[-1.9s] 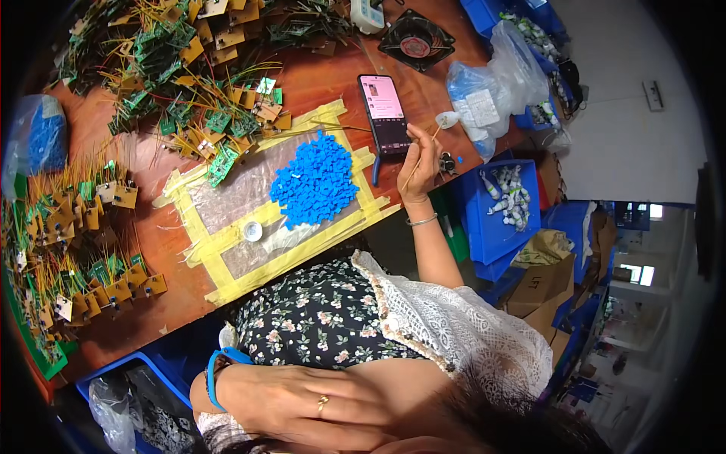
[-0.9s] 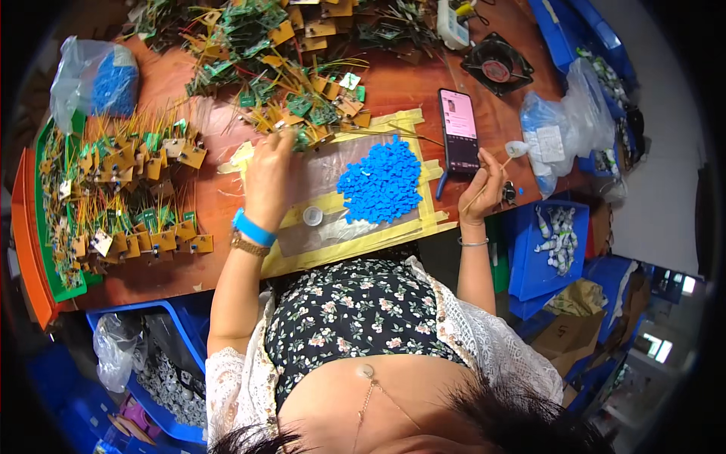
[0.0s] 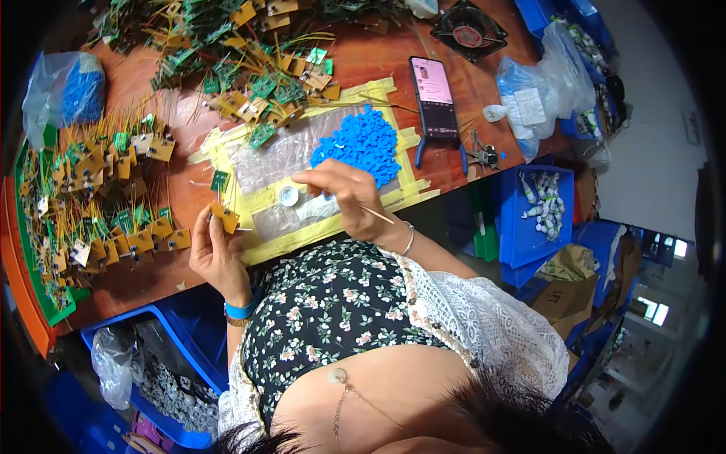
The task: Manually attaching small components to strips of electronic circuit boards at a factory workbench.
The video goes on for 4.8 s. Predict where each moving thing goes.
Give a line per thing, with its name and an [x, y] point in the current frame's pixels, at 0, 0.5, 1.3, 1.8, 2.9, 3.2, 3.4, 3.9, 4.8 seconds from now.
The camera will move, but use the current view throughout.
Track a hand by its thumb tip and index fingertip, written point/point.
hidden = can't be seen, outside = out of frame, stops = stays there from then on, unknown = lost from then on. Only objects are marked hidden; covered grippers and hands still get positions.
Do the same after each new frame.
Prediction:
thin wooden stick: [374, 213] [360, 207] [349, 209] [360, 202] [327, 230] [357, 175] [349, 162] [338, 181] [315, 225]
brown circuit board with wired green board: [225, 218] [234, 196] [250, 202] [257, 202] [269, 202] [266, 202] [269, 199] [271, 197] [277, 202]
left hand: [214, 218]/[212, 204] [234, 205]/[222, 185] [256, 217]/[237, 193] [260, 217]/[245, 192] [273, 217]/[258, 192] [270, 216]/[256, 191] [274, 215]/[258, 189] [276, 210]/[261, 181] [283, 211]/[271, 184]
right hand: [348, 195]/[301, 180] [333, 187]/[314, 202] [308, 198]/[313, 201] [324, 183]/[314, 199] [289, 223]/[286, 216] [328, 138]/[333, 131] [329, 138]/[332, 130] [298, 186]/[296, 181] [283, 194]/[275, 188]

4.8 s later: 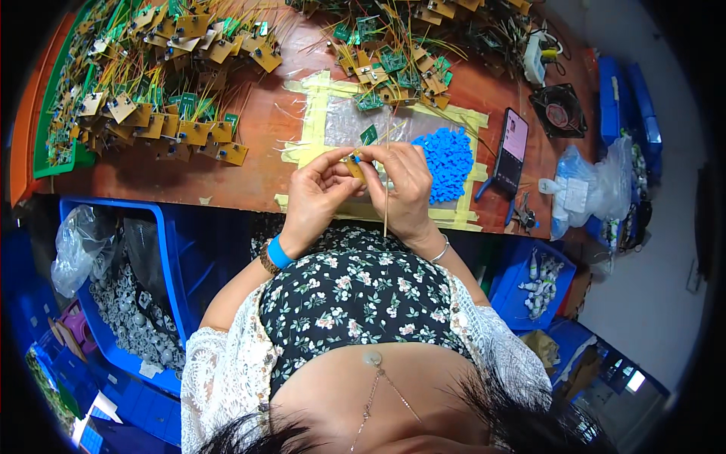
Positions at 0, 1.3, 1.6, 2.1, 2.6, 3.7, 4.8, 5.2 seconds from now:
thin wooden stick: [386, 204] [538, 171] [537, 172] [500, 192] [446, 187] [528, 212] [427, 187] [392, 130]
brown circuit board with wired green board: [355, 167] [301, 161] [301, 162] [302, 162] [254, 156] [181, 136] stops
brown circuit board with wired green board: hidden hidden hidden hidden hidden [368, 73] [309, 107] [289, 103]
left hand: [358, 178]/[356, 148] [287, 152]/[293, 143] [287, 152]/[293, 143] [287, 154]/[293, 144] [244, 155]/[245, 140] [356, 104]/[372, 82] [309, 116]/[308, 102] [287, 118]/[276, 85]
right hand: [368, 163]/[369, 153] [535, 165]/[535, 157] [535, 164]/[536, 156] [495, 179]/[496, 167] [428, 188]/[428, 183] [521, 203]/[530, 194] [415, 164]/[408, 146] [377, 119]/[384, 86]

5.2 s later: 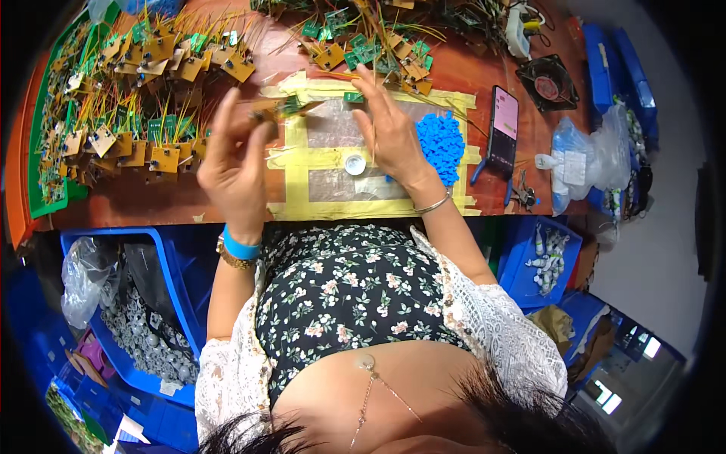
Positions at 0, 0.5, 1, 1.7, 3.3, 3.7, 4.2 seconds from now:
thin wooden stick: [374, 123] [364, 100] [385, 141] [411, 200] [401, 181] [393, 172] [424, 158]
brown circuit board with wired green board: [263, 111] [261, 124] [240, 158] [308, 149] [338, 156] [337, 155] [326, 149]
brown circuit board with wired green board: hidden [301, 104] [328, 81] [365, 74] stops
left hand: [264, 126]/[247, 95] [263, 129]/[249, 111] [229, 158]/[227, 142] [296, 147]/[296, 130] [336, 168]/[328, 139] [335, 168]/[327, 139] [325, 159]/[317, 134]
right hand: [358, 113]/[360, 78] [338, 98]/[341, 56] [327, 102]/[328, 56] [395, 171]/[372, 178] [379, 156]/[354, 165] [390, 146]/[362, 159] [411, 128]/[411, 121]

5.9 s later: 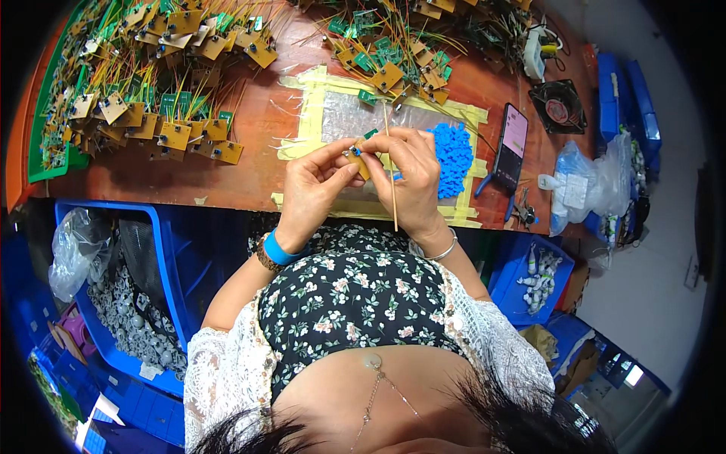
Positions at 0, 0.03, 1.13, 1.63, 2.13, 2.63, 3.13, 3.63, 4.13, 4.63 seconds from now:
thin wooden stick: [391, 170] [391, 170] [426, 170] [434, 170] [399, 138] [442, 188] [414, 198] [415, 191] [400, 203] [420, 160]
brown circuit board with wired green board: [358, 163] [358, 163] [235, 46] [254, 46] stops
brown circuit board with wired green board: hidden hidden hidden [402, 91] [352, 116] [308, 119] [329, 148] [345, 154] [350, 152] [340, 149]
left hand: [355, 166]/[358, 140] [355, 166]/[358, 140] [241, 50]/[233, 41] [398, 105]/[395, 97] [324, 126]/[311, 103] [304, 122]/[300, 100] [325, 150]/[325, 132] [344, 164]/[337, 139] [350, 163]/[343, 138] [341, 158]/[336, 133]
right hand: [370, 155]/[371, 147] [370, 155]/[371, 148] [404, 147]/[407, 139] [419, 145]/[421, 135] [363, 119]/[371, 104] [418, 146]/[398, 141] [394, 168]/[381, 174] [403, 163]/[371, 170] [376, 175]/[364, 169] [409, 143]/[410, 133]

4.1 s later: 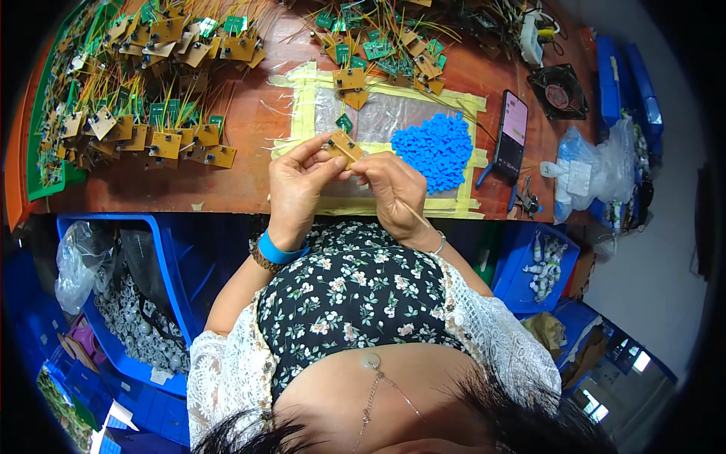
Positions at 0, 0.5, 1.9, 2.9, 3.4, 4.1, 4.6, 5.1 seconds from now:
thin wooden stick: [397, 200] [417, 153] [419, 169] [385, 172] [381, 171] [368, 95] [386, 118] [434, 188]
brown circuit board with wired green board: [344, 149] [333, 147] [346, 146] [353, 152] [353, 155] [282, 98] [218, 43] [240, 49]
brown circuit board with wired green board: [348, 79] [348, 79] [348, 79] [348, 79] [348, 79] [353, 82] [353, 86] [316, 116]
small blue plastic cap: hidden hidden [383, 140] [355, 139] [348, 141] hidden hidden hidden
left hand: [345, 161]/[336, 134] [334, 156]/[329, 130] [346, 156]/[339, 130] [353, 154]/[352, 130] [348, 146]/[355, 132] [265, 99]/[269, 79] [233, 44]/[216, 34] [307, 119]/[305, 108]
right hand: [370, 172]/[358, 167] [405, 136]/[405, 126] [391, 143]/[396, 139] [363, 147]/[367, 138] [361, 145]/[362, 136] [356, 99]/[361, 75] [359, 100]/[373, 76] [422, 152]/[380, 143]

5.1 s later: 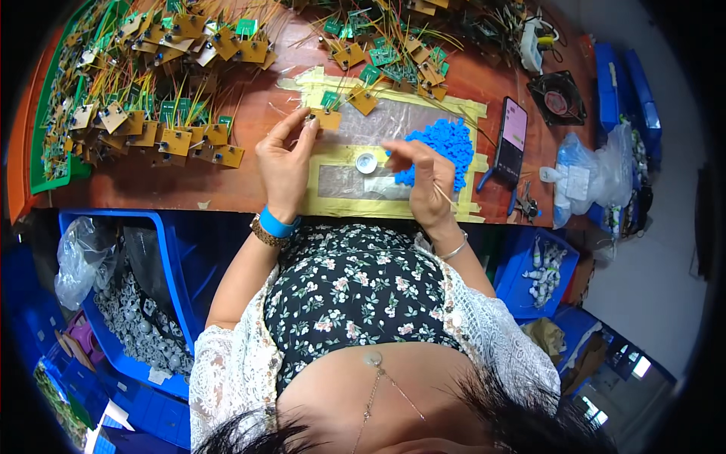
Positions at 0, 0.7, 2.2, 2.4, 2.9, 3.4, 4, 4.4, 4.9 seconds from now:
thin wooden stick: [438, 191] [430, 196] [415, 171] [457, 189] [405, 172] [410, 170] [390, 182] [397, 170] [394, 165]
brown circuit board with wired green board: [324, 119] [322, 136] [354, 142] [350, 141] [339, 136] [342, 134] [366, 148] [366, 154] [364, 158]
left hand: [315, 122]/[314, 111] [313, 133]/[313, 119] [349, 152]/[343, 131] [346, 150]/[340, 131] [335, 144]/[327, 123] [338, 144]/[331, 121] [365, 156]/[362, 134] [365, 157]/[363, 134] [354, 145]/[364, 136]
right hand: [427, 155]/[386, 146] [413, 167]/[385, 176] [406, 142]/[378, 151] [439, 143]/[409, 139] [394, 151]/[396, 142] [401, 147]/[402, 139] [375, 150]/[376, 142] [376, 148]/[381, 142] [373, 148]/[374, 139]

